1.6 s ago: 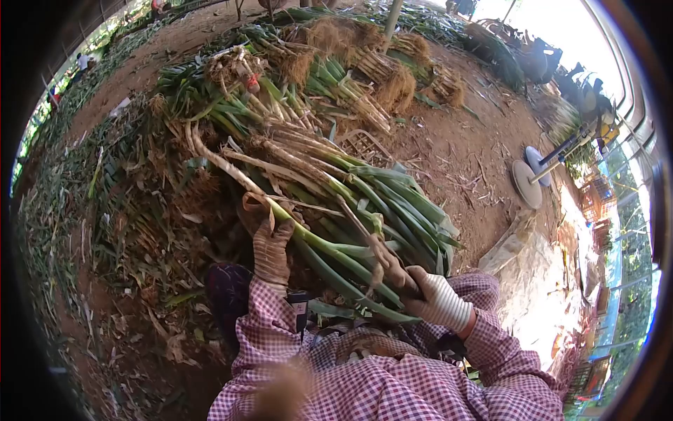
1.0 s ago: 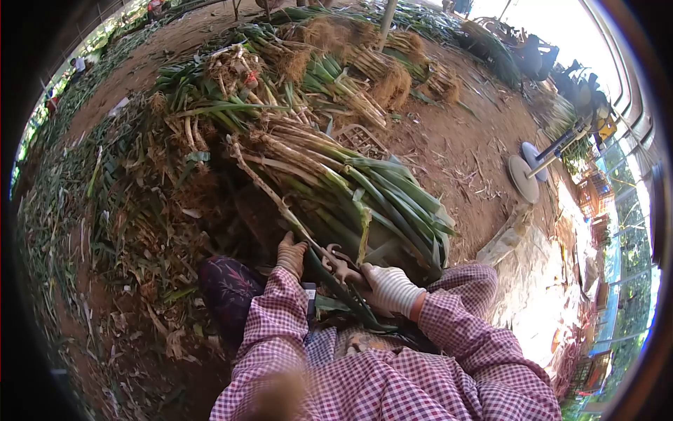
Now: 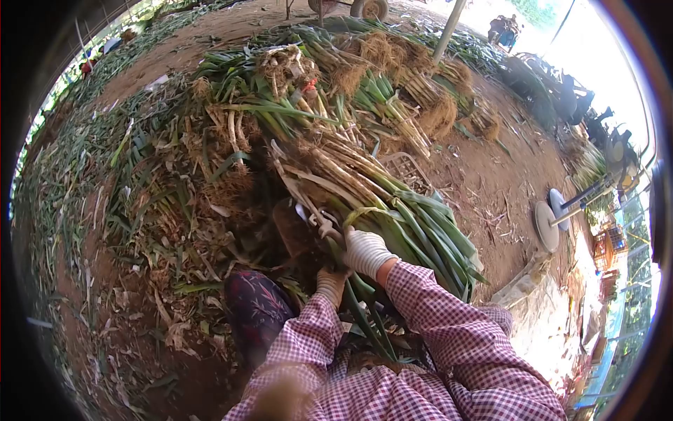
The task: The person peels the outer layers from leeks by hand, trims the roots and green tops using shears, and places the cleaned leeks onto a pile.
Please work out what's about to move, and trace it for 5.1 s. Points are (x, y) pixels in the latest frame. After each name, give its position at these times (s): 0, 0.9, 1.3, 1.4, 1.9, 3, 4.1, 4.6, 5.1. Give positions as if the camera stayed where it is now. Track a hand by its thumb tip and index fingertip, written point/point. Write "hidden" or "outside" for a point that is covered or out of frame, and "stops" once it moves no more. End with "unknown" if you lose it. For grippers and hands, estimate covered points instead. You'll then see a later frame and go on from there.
air gun peeling tool with long nozzle: (324, 226) (314, 235) (349, 212) (382, 213) (397, 215) (384, 224) (353, 261) (313, 233) (388, 218)
bunch of leeks: (332, 258) (338, 270) (335, 263) (331, 263) (336, 254) (351, 254) (353, 265) (347, 261) (325, 253)
left hand: (342, 257)/(337, 250) (359, 278)/(350, 266) (351, 276)/(342, 266) (345, 269)/(338, 262) (350, 262)/(345, 254) (368, 268)/(368, 250) (362, 262)/(362, 255) (357, 281)/(360, 263) (342, 257)/(337, 249)
right hand: (348, 251)/(352, 238) (337, 259)/(342, 247) (363, 242)/(376, 232) (390, 241)/(404, 230) (399, 244)/(412, 230) (383, 253)/(393, 240) (377, 278)/(385, 265) (326, 253)/(341, 243) (392, 250)/(405, 235)

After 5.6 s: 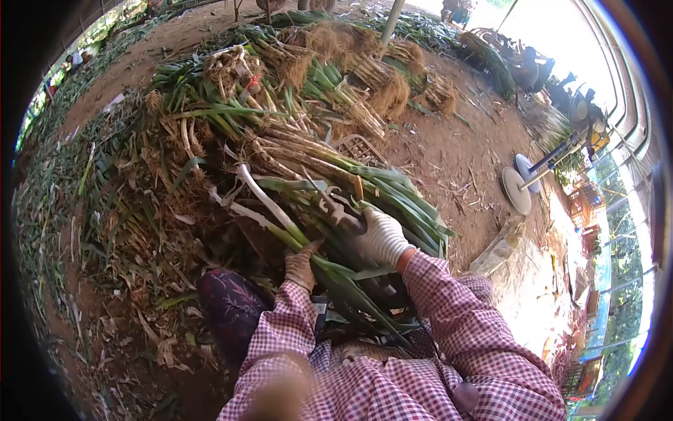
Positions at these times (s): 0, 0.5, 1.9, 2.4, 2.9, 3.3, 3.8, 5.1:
air gun peeling tool with long nozzle: (336, 212) (345, 240) (326, 235) (295, 187) (386, 153) (357, 182) (336, 213) (346, 233)
bunch of leeks: (301, 245) (310, 244) (307, 245) (307, 239) (291, 245) (291, 246) (318, 242) (322, 244)
left hand: (322, 253)/(316, 241) (324, 249)/(321, 233) (323, 244)/(317, 235) (322, 246)/(316, 237) (308, 252)/(309, 247) (301, 247)/(303, 243) (327, 243)/(327, 234) (329, 242)/(328, 234)
right hand: (351, 237)/(360, 220) (362, 275)/(376, 260) (337, 258)/(354, 247) (304, 214)/(321, 202) (370, 172)/(380, 168) (364, 210)/(378, 194) (340, 246)/(349, 237) (362, 259)/(375, 247)

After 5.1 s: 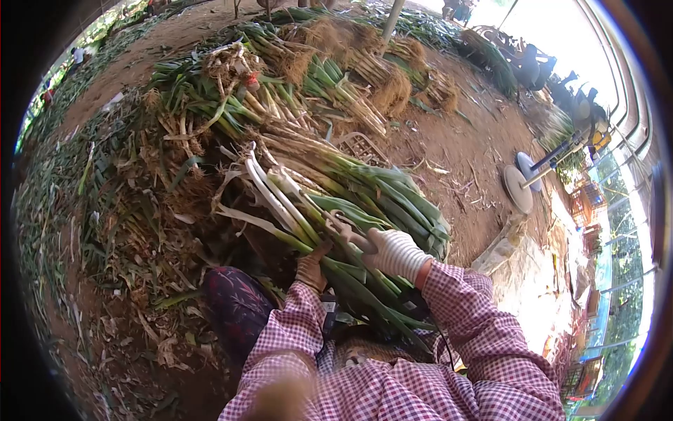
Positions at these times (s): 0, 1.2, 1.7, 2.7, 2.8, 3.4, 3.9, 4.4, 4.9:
air gun peeling tool with long nozzle: (347, 234) (300, 196) (299, 187) (314, 217) (317, 223) hidden hidden hidden hidden
bunch of leeks: (322, 244) (312, 236) (303, 222) (360, 249) (382, 239) (372, 262) (374, 254) (368, 234) (419, 185)
loose green leek leaves: hidden hidden hidden (115, 215) (98, 245) hidden hidden hidden hidden
left hand: (330, 243)/(329, 234) (328, 238)/(321, 228) (340, 226)/(323, 213) (77, 207)/(71, 206) (67, 220)/(60, 225) (219, 150)/(193, 102) (294, 233)/(294, 212) (310, 260)/(295, 236) (347, 314)/(336, 303)
right hand: (363, 260)/(377, 248) (304, 215)/(323, 206) (287, 232)/(307, 186) (359, 288)/(342, 228) (365, 269)/(360, 212) (363, 290)/(357, 236) (347, 271)/(347, 211) (339, 244)/(341, 205) (399, 199)/(403, 164)

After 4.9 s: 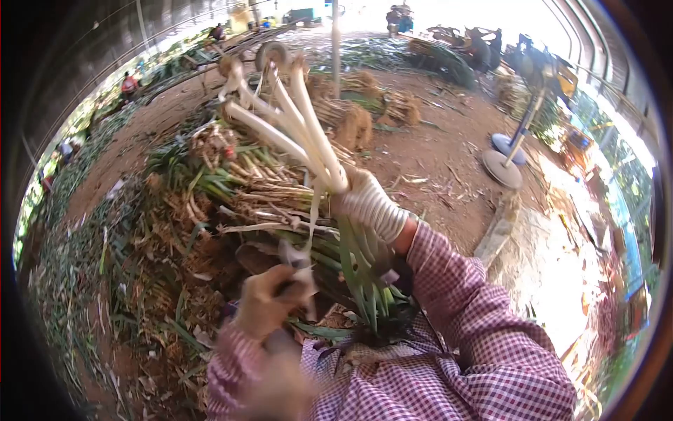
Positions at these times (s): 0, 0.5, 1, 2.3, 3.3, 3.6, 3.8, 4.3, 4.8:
air gun peeling tool with long nozzle: hidden hidden (477, 141) (639, 186) (640, 219) (632, 219) hidden hidden hidden
bunch of leeks: (340, 189) (392, 184) (554, 182) (631, 202) (628, 224) (625, 231) (617, 241) (562, 286) (507, 320)
left hand: (304, 283)/(298, 280) (335, 200)/(330, 194) (420, 229)/(416, 211) (298, 241)/(292, 231) (487, 227)/(490, 213) (494, 245)/(500, 231) (448, 211)/(436, 207) (323, 245)/(328, 238) (258, 251)/(253, 244)
right hand: (327, 202)/(325, 179) (356, 197)/(348, 171) (497, 150)/(470, 120) (646, 189)/(643, 179) (646, 228)/(647, 215) (639, 228)/(642, 213) (633, 235)/(633, 225) (551, 281)/(553, 279) (494, 266)/(499, 248)

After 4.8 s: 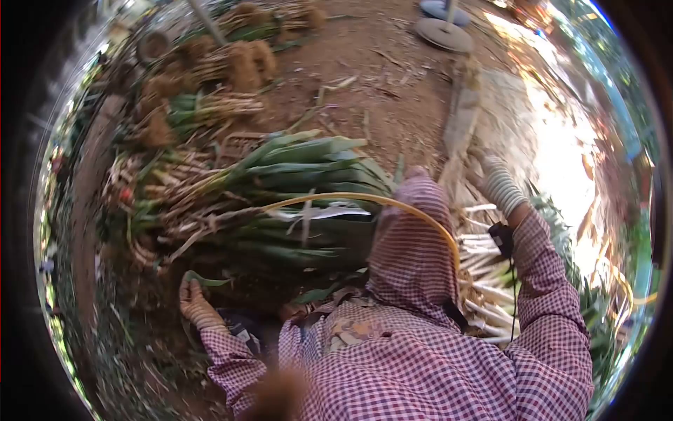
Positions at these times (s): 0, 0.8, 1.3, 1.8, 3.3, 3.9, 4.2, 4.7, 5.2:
air gun peeling tool with long nozzle: hidden (211, 221) (227, 224) (201, 178) (274, 278) (209, 255) (188, 247) (192, 242) (234, 241)
bunch of leeks: hidden (221, 230) (230, 237) (163, 258) (244, 254) (239, 252) (238, 255) (238, 259) (237, 269)
left hand: (193, 282)/(186, 276) (234, 238)/(231, 234) (235, 238)/(235, 233) (157, 263)/(159, 254) (257, 264)/(246, 254) (253, 258)/(250, 253) (256, 264)/(250, 259) (253, 267)/(248, 264) (242, 259)/(238, 258)
right hand: (469, 178)/(470, 151) (231, 225)/(226, 209) (239, 239)/(251, 223) (214, 210)/(220, 201) (298, 295)/(301, 273) (229, 266)/(233, 245) (203, 261)/(206, 238) (209, 257)/(213, 234) (249, 259)/(257, 236)

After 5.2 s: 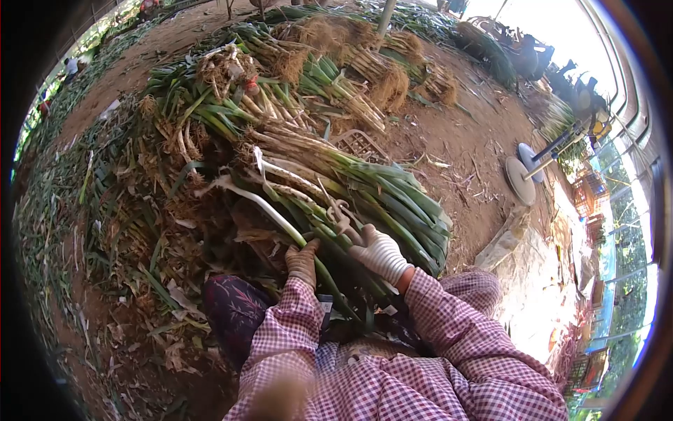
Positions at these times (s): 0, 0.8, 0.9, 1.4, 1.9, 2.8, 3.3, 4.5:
air gun peeling tool with long nozzle: (342, 221) (372, 278) (372, 278) (368, 279) (375, 282) (324, 247) (281, 216) (291, 193)
bunch of leeks: (302, 243) (316, 244) (315, 245) (312, 248) (314, 251) (312, 253) (316, 255) (276, 241)
left hand: (317, 239)/(309, 235) (317, 252)/(322, 245) (313, 256)/(316, 248) (315, 272)/(316, 250) (324, 273)/(326, 249) (333, 252)/(320, 240) (335, 262)/(330, 258) (292, 240)/(283, 235)
right hand: (349, 247)/(363, 234) (390, 300)/(398, 283) (390, 305)/(399, 287) (388, 300)/(398, 283) (397, 305)/(403, 288) (338, 268)/(353, 252) (298, 235)/(311, 224) (299, 213)/(315, 194)

